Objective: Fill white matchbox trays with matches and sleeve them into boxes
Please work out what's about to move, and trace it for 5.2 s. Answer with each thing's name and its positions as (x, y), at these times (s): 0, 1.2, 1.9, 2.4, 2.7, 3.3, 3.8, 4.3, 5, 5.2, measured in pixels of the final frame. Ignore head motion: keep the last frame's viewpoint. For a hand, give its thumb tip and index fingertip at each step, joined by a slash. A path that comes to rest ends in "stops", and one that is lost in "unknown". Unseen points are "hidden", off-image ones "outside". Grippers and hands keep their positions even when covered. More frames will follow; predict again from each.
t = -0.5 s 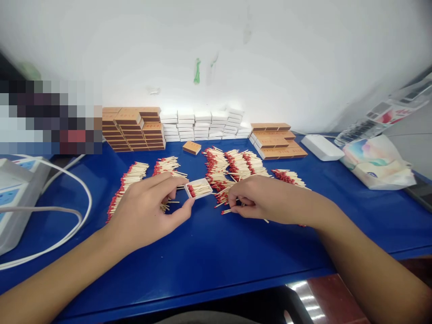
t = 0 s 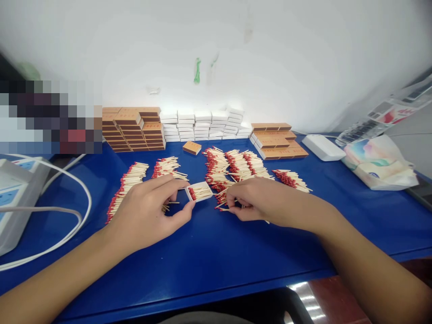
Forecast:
white matchbox tray with matches: (199, 192) (202, 198) (203, 197) (208, 205) (211, 210) (206, 203) stops
red-tipped matchstick: (227, 210) (223, 203) (225, 212) (216, 201) (212, 202) hidden hidden hidden hidden hidden
left hand: (189, 198)/(191, 188) (190, 205)/(195, 196) (190, 202)/(195, 194) (195, 212)/(199, 200) (197, 215)/(203, 204) (193, 210)/(197, 197) stops
right hand: (237, 211)/(242, 214) (231, 204)/(239, 208) (234, 214)/(238, 218) (227, 205)/(229, 207) (220, 203)/(219, 204) (239, 195)/(241, 201) (244, 203)/(247, 210) (241, 200)/(235, 205) (239, 198)/(233, 205) (237, 199)/(228, 203)

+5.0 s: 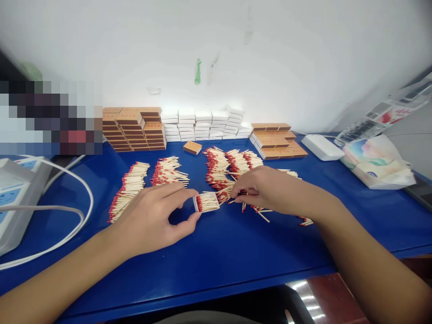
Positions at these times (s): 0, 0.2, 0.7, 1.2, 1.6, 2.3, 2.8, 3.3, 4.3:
red-tipped matchstick: hidden hidden (234, 201) (234, 201) (222, 196) (226, 184) (228, 195) (222, 195) (213, 200)
right hand: (239, 197)/(234, 204) (238, 199)/(228, 203) (239, 197)/(229, 203) (242, 198)/(242, 206) (226, 195)/(227, 200) (233, 184)/(230, 187) (235, 194)/(238, 198) (230, 195)/(229, 198) (220, 199)/(218, 201)

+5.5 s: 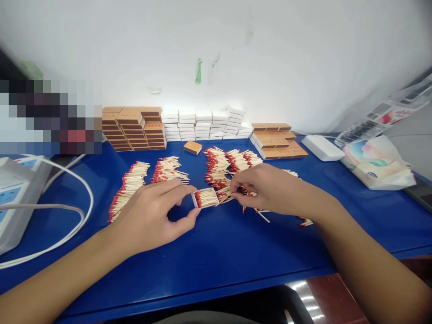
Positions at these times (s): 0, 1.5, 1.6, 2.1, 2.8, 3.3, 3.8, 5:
white matchbox tray with matches: (205, 198) (204, 196) (204, 196) (204, 197) (204, 197) (204, 197) (203, 195) (200, 190)
left hand: (194, 205)/(197, 194) (192, 203)/(197, 192) (192, 202)/(197, 191) (192, 204)/(196, 192) (192, 204)/(197, 192) (192, 203)/(197, 193) (191, 202)/(195, 190) (189, 198)/(191, 186)
right hand: (238, 194)/(237, 199) (240, 197)/(238, 204) (243, 196)/(242, 204) (238, 199)/(241, 205) (232, 199)/(236, 206) (225, 203)/(229, 202) (226, 207)/(233, 211) (230, 199)/(224, 204)

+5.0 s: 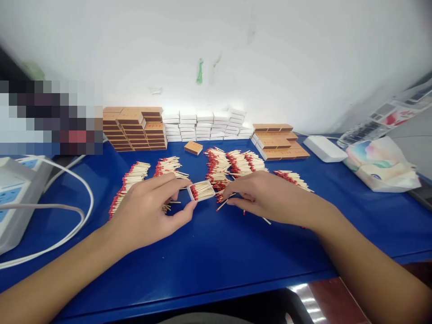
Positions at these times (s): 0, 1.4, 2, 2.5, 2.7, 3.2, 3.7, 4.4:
white matchbox tray with matches: (201, 191) (203, 195) (203, 195) (203, 194) (203, 195) (209, 201) (209, 204) (205, 193)
red-tipped matchstick: hidden hidden (227, 202) (226, 205) (225, 205) (213, 204) (211, 204) hidden
left hand: (190, 199)/(192, 187) (192, 201)/(195, 190) (192, 201)/(195, 191) (190, 201)/(194, 191) (191, 202)/(194, 191) (196, 210)/(201, 198) (197, 212)/(202, 199) (193, 202)/(196, 187)
right hand: (231, 201)/(225, 206) (239, 198)/(236, 200) (238, 202)/(239, 207) (235, 204)/(242, 209) (233, 202)/(241, 209) (220, 207)/(225, 210) (219, 203)/(220, 206) (234, 199)/(226, 203)

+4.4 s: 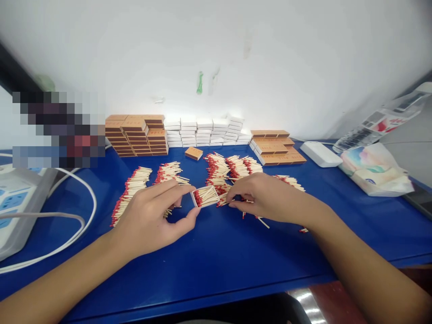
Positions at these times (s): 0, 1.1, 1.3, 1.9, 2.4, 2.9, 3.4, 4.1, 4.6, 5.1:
white matchbox tray with matches: (205, 197) (204, 199) (205, 199) (203, 200) (211, 209) (212, 207) (213, 208) (215, 213) (214, 210) (213, 210)
red-tipped matchstick: (225, 204) (226, 207) (227, 207) (225, 199) (214, 204) (214, 204) (214, 205) hidden hidden hidden
left hand: (194, 206)/(197, 192) (193, 206)/(197, 194) (193, 206)/(198, 196) (192, 207)/(196, 196) (201, 216)/(205, 203) (201, 213)/(205, 202) (201, 215)/(205, 201) (203, 218)/(209, 206) stops
right hand: (233, 204)/(226, 208) (231, 206)/(236, 209) (231, 206)/(241, 210) (230, 198)/(239, 203) (219, 200)/(226, 203) (220, 195)/(223, 197) (221, 196)/(225, 199) (216, 209)/(221, 212) (217, 206)/(221, 208) (217, 208)/(223, 211)

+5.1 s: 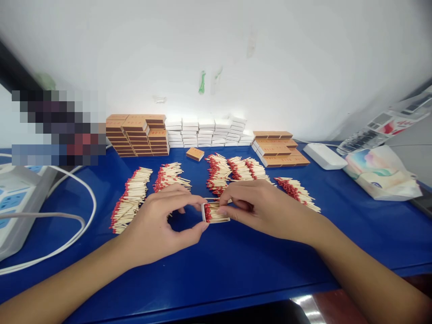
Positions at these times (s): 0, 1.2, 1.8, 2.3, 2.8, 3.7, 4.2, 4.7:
white matchbox tray with matches: (215, 212) (216, 207) (211, 200) (211, 200) (210, 198) (210, 201) stops
left hand: (203, 219)/(209, 207) (203, 217)/(208, 198) (203, 211)/(204, 194) (203, 210)/(203, 194) (198, 209)/(200, 193) (198, 210)/(204, 196) stops
right hand: (219, 211)/(225, 213) (203, 206)/(206, 210) (209, 191)/(201, 196) (208, 191)/(200, 197) (207, 190)/(199, 196) (203, 195)/(203, 203) (201, 197)/(202, 205) (203, 195)/(204, 207)

